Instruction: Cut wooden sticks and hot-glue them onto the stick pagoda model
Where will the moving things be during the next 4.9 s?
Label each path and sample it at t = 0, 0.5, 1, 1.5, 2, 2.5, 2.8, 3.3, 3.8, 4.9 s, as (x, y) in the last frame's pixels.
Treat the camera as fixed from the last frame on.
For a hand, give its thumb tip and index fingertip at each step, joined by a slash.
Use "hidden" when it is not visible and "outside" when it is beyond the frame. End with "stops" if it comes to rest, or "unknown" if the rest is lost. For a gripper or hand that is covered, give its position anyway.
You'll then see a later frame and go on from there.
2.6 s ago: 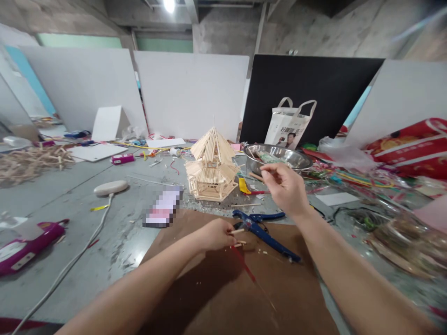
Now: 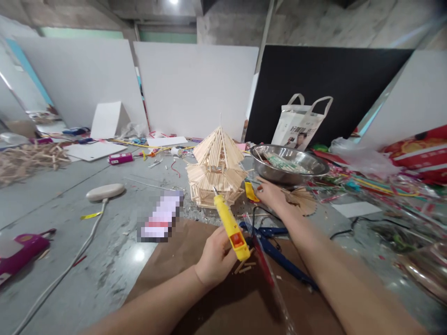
yellow hot glue gun: (233, 228) (237, 229) (240, 229) (235, 222) (228, 220) (228, 222) (230, 220) (230, 217) (229, 218) (217, 217)
long translucent glue stick: hidden hidden hidden hidden hidden (275, 200) (280, 214) (353, 256) (350, 270) (321, 252)
clear and red plastic wrapper: (270, 277) (266, 265) (266, 264) (265, 261) (265, 261) (265, 265) (266, 272) (265, 273) (266, 273) (267, 277)
left hand: (244, 246)/(244, 239) (239, 241)/(241, 238) (245, 244)/(244, 240) (244, 241)/(242, 235) (243, 239)/(240, 231) (247, 247)/(241, 238) (246, 248)/(240, 244) (247, 247)/(240, 245) (248, 248)/(242, 246) (239, 237)/(236, 241)

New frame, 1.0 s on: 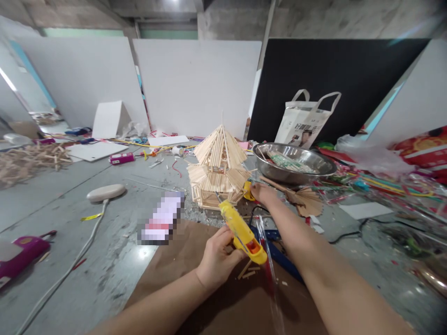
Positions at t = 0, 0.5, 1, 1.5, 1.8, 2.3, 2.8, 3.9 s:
yellow hot glue gun: (242, 233) (237, 225) (230, 223) (230, 225) (232, 223) (232, 220) (231, 221) (218, 220)
long translucent glue stick: hidden hidden hidden (280, 202) (285, 218) (370, 268) (366, 283) (332, 261)
clear and red plastic wrapper: (270, 270) (270, 267) (269, 266) (269, 271) (271, 277) (270, 279) (270, 279) (271, 283)
left hand: (249, 249)/(247, 244) (247, 246)/(245, 240) (246, 244)/(242, 235) (250, 252)/(244, 242) (249, 253)/(243, 249) (250, 253)/(242, 249) (252, 254)/(245, 251) (242, 242)/(239, 246)

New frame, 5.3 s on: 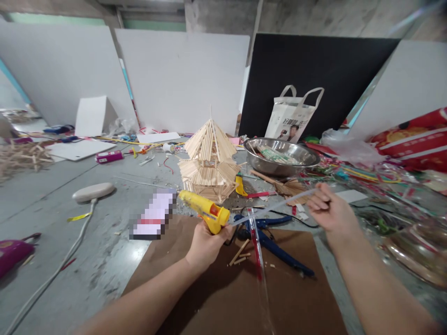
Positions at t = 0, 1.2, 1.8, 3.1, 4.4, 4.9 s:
yellow hot glue gun: (207, 211) (207, 206) (210, 206) (211, 208) (219, 217) (231, 219)
long translucent glue stick: (286, 202) (277, 217) (314, 225) (316, 228) (291, 246) (301, 251)
clear and red plastic wrapper: (259, 263) (260, 263) (260, 263) (260, 264) (262, 276) (264, 283)
left hand: (232, 227)/(228, 232) (229, 223)/(225, 224) (229, 226)/(227, 225) (229, 226)/(228, 229) (239, 237)/(240, 233) (245, 249)/(248, 246)
right hand: (317, 184)/(320, 187) (258, 208)/(253, 211) (267, 214)/(260, 210) (262, 216)/(256, 212) (237, 239)/(233, 220) (233, 240)/(228, 227)

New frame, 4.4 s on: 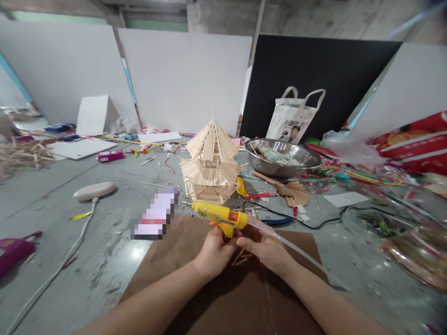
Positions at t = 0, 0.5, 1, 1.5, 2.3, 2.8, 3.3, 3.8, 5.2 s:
yellow hot glue gun: (221, 218) (233, 220) (280, 190) (290, 187) (263, 193) (290, 147) (298, 185) (296, 196) hidden
long translucent glue stick: (293, 248) (304, 253) (329, 211) (339, 220) (315, 220) (331, 186) (336, 216) (343, 223) hidden
short wooden stick: (239, 257) (239, 257) (239, 257) (239, 257) (239, 257) (239, 257) (239, 257) (239, 257) (233, 164)
clear and red plastic wrapper: (264, 277) (268, 286) (283, 271) (276, 265) (277, 245) (278, 234) (278, 238) (277, 233) (289, 255)
left hand: (241, 238)/(242, 234) (247, 250)/(250, 248) (240, 241)/(241, 239) (240, 246)/(239, 243) (307, 284)/(305, 273) (310, 279)/(294, 252) (304, 293)/(293, 265) (284, 283)/(274, 266) (235, 174)/(233, 183)
right hand: (240, 240)/(235, 221) (235, 241)/(230, 227) (282, 198)/(278, 206) (294, 194)/(286, 191) (266, 204)/(260, 202) (282, 164)/(283, 161) (295, 190)/(296, 191) (297, 196)/(303, 204) (234, 157)/(238, 158)

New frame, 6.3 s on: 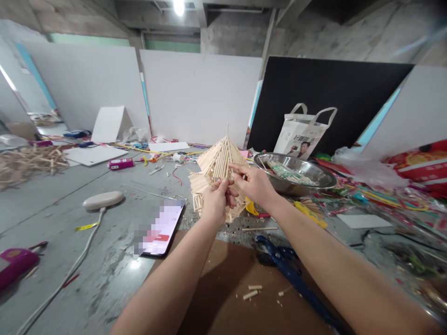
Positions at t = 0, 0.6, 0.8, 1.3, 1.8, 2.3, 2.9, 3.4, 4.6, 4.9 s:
blue-handled cutter: (288, 270) (288, 270) (288, 270) (288, 270) (288, 270) (288, 270) (288, 270) (295, 276) (284, 244) (295, 243)
short wooden stick: (230, 169) (230, 169) (230, 169) (230, 169) (230, 169) (232, 169) (275, 195) (250, 232) (249, 256) (255, 257)
left hand: (230, 177)/(234, 182) (229, 176)/(231, 180) (230, 178)/(230, 181) (227, 182)/(229, 180) (225, 181)/(232, 179) (226, 181)/(231, 179) (265, 205)/(265, 211) (248, 237)/(246, 248) (249, 261)/(244, 267) (251, 262)/(252, 262)
right hand: (236, 174)/(228, 165) (234, 175)/(227, 164) (234, 176)/(227, 164) (234, 176)/(228, 164) (235, 176)/(228, 164) (237, 177)/(231, 163) (285, 196)/(277, 188) (291, 269)/(297, 267) (284, 270)/(266, 250) (283, 261)/(270, 246)

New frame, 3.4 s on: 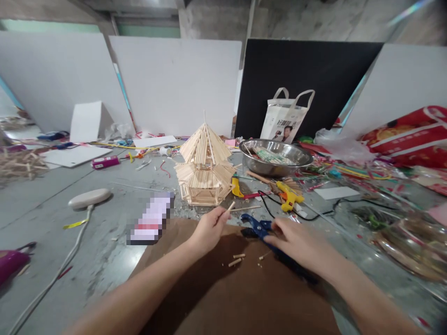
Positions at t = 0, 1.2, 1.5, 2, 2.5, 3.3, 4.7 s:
blue-handled cutter: (271, 240) (260, 214) (270, 213) (247, 227) (243, 231) stops
short wooden stick: (230, 207) (230, 228) (235, 229) (229, 225) (230, 227) (230, 230) (233, 230)
left hand: (229, 212)/(229, 222) (231, 232)/(227, 239) (232, 233)/(234, 233) (224, 229)/(225, 237) (224, 233)/(231, 234) (226, 235)/(232, 238) (230, 232)/(234, 240)
right hand: (267, 235)/(273, 233) (258, 234)/(244, 221) (258, 228)/(249, 218) (257, 242)/(246, 215) (247, 242)/(243, 220) (256, 241)/(246, 222) (245, 244)/(243, 221)

